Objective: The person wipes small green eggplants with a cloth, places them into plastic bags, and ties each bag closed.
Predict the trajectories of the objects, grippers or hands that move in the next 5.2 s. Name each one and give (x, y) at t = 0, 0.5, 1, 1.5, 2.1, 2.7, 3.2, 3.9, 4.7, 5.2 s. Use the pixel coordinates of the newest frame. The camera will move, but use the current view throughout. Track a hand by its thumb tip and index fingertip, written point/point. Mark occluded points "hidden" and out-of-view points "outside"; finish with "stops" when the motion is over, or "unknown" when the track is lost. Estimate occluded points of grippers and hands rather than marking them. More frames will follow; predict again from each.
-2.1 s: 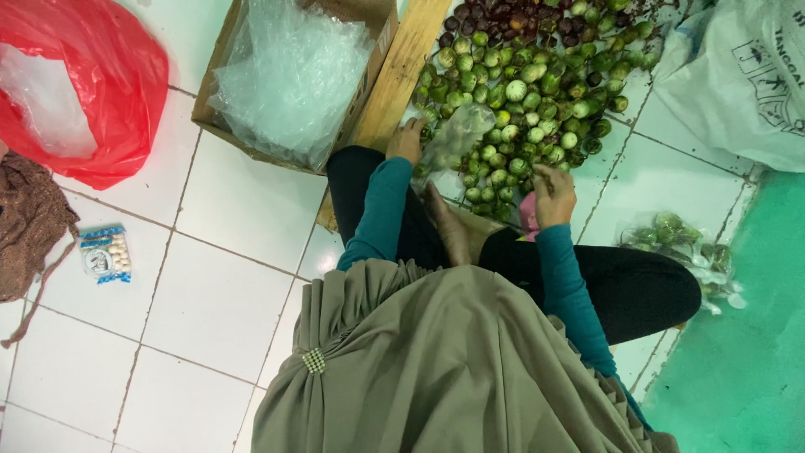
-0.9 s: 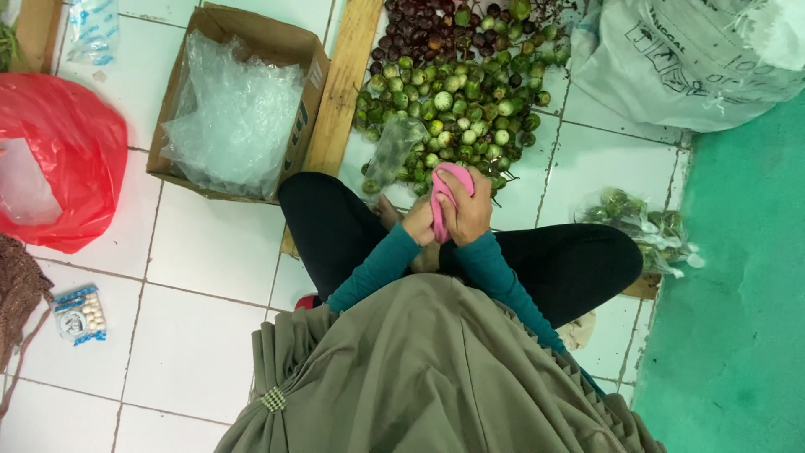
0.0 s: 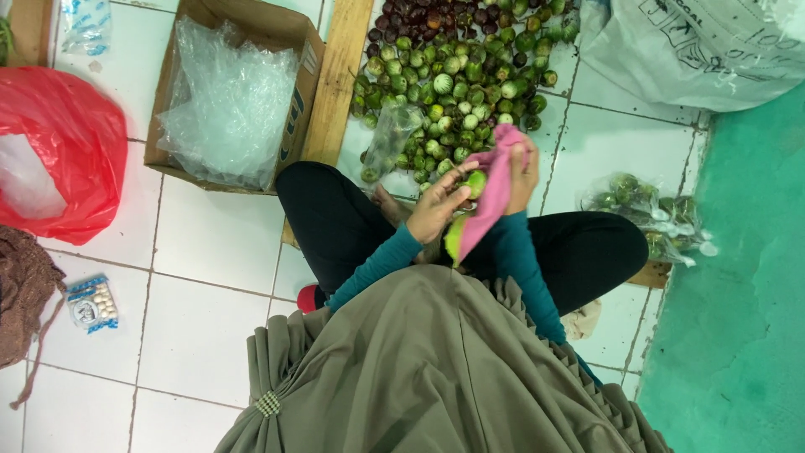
pink cloth: (492, 189) (484, 184) (493, 179) (485, 177) (473, 175) (482, 170) (480, 177) (485, 179) (516, 194) (516, 194)
small clear plastic bag: (390, 140) (390, 140) (390, 140) (390, 140) (390, 140) (390, 140) (390, 140) (390, 140) (406, 128) (411, 139)
small green eggplant: (474, 184) (472, 178) (473, 181) (460, 176) (465, 188) (468, 183) (462, 192) (459, 198) (434, 128) (416, 107)
left hand: (472, 187)/(476, 160) (472, 187)/(447, 139) (478, 184)/(442, 129) (475, 181)/(430, 122) (477, 203)/(452, 149) (473, 196)/(446, 140) (468, 202)/(448, 155) (459, 183)/(462, 188) (404, 124)/(405, 115) (400, 119)/(396, 119)
right hand: (517, 144)/(508, 128) (500, 147)/(494, 145) (511, 144)/(501, 134) (480, 150)/(510, 131) (484, 152)/(479, 145) (485, 152)/(486, 136) (475, 158)/(484, 140) (485, 160)/(503, 139) (448, 119)/(445, 118) (432, 94)/(430, 98)

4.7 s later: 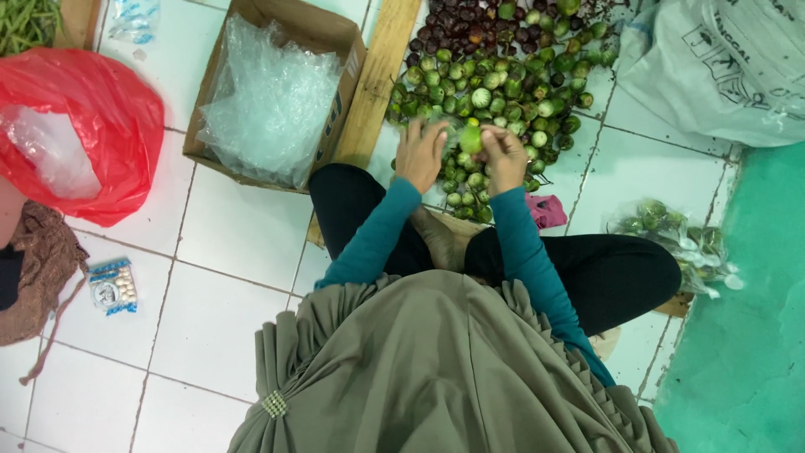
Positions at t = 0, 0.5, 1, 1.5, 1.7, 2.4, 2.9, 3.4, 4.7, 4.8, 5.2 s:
pink cloth: (545, 210) (545, 210) (545, 210) (545, 210) (545, 210) (545, 210) (545, 210) (520, 213) (530, 196) (491, 191) (551, 190)
small clear plastic bag: (439, 136) (437, 145) (405, 162) (390, 165) (384, 165) (356, 139) (407, 139) (423, 126) stops
small green eggplant: (470, 138) (452, 116) (427, 133) (407, 136) (396, 138) (363, 143) hidden hidden hidden hidden hidden
left hand: (441, 132)/(442, 124) (434, 126)/(430, 126) (414, 137)/(411, 138) (401, 137)/(403, 139) (393, 139)/(397, 142) (349, 126)/(353, 129) (384, 167)/(393, 167) (404, 167)/(401, 159) (500, 186)/(505, 192) (497, 195)/(501, 195) (507, 179)/(515, 161)
right hand: (486, 131)/(482, 129) (468, 105)/(466, 109) (434, 119)/(436, 122) (408, 139)/(404, 131) (398, 150)/(394, 139) (400, 98)/(378, 82) (449, 114)/(442, 102) (533, 224)/(537, 213) (552, 216)/(560, 176) (496, 206)/(499, 165) (604, 156)/(578, 150)

